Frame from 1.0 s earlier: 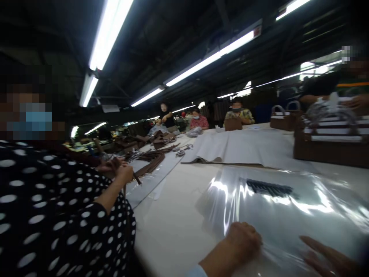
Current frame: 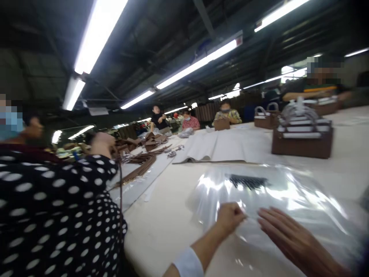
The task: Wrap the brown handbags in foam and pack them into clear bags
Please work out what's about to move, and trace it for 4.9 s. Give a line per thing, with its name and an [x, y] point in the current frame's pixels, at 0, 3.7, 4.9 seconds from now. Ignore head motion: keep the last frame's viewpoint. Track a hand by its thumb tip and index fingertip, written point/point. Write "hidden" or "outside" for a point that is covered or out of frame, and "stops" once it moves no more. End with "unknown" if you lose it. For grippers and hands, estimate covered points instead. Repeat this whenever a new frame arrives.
clear plastic bag with black print: [257, 202] [301, 215] [320, 216]
left hand: [249, 220]/[245, 221] [296, 218]/[296, 217] [280, 220]/[281, 221]

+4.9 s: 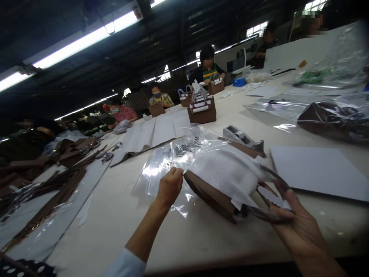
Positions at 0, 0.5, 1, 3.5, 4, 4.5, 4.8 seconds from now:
foam-wrapped brown handbag: hidden hidden [220, 170] hidden hidden [214, 168] [211, 170]
left hand: [180, 174]/[182, 173] [178, 175]/[185, 168] [177, 170]/[179, 165] [180, 174]/[172, 165] [173, 175]/[174, 167] [168, 174]/[173, 173] [175, 166]/[176, 163]

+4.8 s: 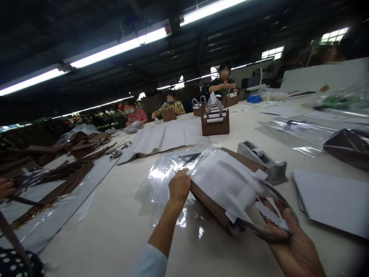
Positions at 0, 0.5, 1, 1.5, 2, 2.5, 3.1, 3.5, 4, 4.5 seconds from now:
foam-wrapped brown handbag: [226, 186] [223, 195] [223, 190] [213, 191] [208, 183] [202, 181] stops
clear plastic bag with black print: [184, 177] [182, 178] [184, 181] [188, 184] [182, 180] [182, 177] stops
white cardboard sheet: [334, 200] [334, 200] [334, 200] [334, 200] [334, 200] [334, 200] [334, 200] [348, 199] [348, 196] [346, 201]
left hand: [188, 176]/[189, 172] [202, 161]/[200, 152] [190, 187]/[188, 176] [197, 215]/[195, 211] [214, 178]/[213, 179] unknown
right hand: [283, 210]/[277, 202] [275, 203]/[267, 195] [281, 211]/[272, 202] [262, 206]/[259, 200] [260, 196]/[250, 194] [366, 238]/[340, 213] [360, 234]/[336, 209] [364, 229]/[340, 209] outside/[345, 205] [353, 229]/[334, 209]

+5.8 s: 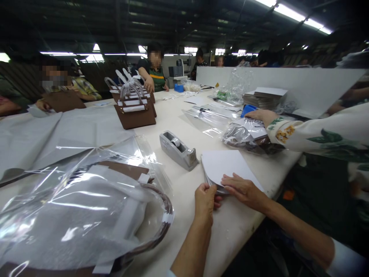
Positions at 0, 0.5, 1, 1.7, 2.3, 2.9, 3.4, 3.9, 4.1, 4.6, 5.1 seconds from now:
clear plastic bag with black print: [75, 212] [75, 212] [74, 225] [58, 234] [55, 221] [82, 215] stops
white cardboard sheet: [228, 169] [223, 193] [193, 255] [115, 211] [59, 226] [69, 223] stops
white cardboard sheet: hidden hidden [228, 172] [228, 172] [228, 172] [228, 172] [228, 172] [224, 168] [223, 167] [223, 167] [229, 203]
left hand: [216, 183]/[214, 187] [200, 209]/[200, 229] outside outside [100, 262]/[103, 233] [163, 241]/[168, 225] [209, 191]/[211, 191] [209, 181]/[216, 187] [213, 180]/[217, 183] [221, 182]/[220, 184] [145, 239]/[145, 245]

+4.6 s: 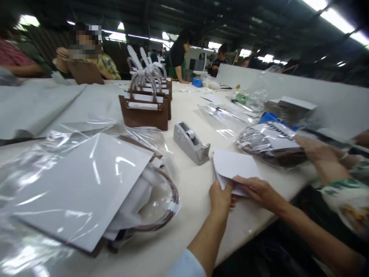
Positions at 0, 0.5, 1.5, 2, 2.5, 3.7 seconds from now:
foam-wrapped brown handbag: [104, 196] [104, 192] [99, 185] [87, 183] [57, 198] [86, 193]
clear plastic bag with black print: [81, 196] [81, 196] [91, 187] [80, 191] [71, 198] [93, 193]
white cardboard sheet: [86, 189] [86, 189] [72, 165] [48, 161] [9, 167] [38, 152]
white cardboard sheet: [235, 169] [238, 205] [135, 199] [123, 199] [111, 199] [105, 207]
left hand: [232, 183]/[230, 185] [154, 217]/[153, 223] [136, 201]/[117, 208] [110, 202]/[92, 218] [40, 206]/[28, 220] [26, 169]/[34, 181]
right hand: [242, 188]/[232, 180] [270, 199]/[259, 187] [155, 184]/[152, 187] unknown

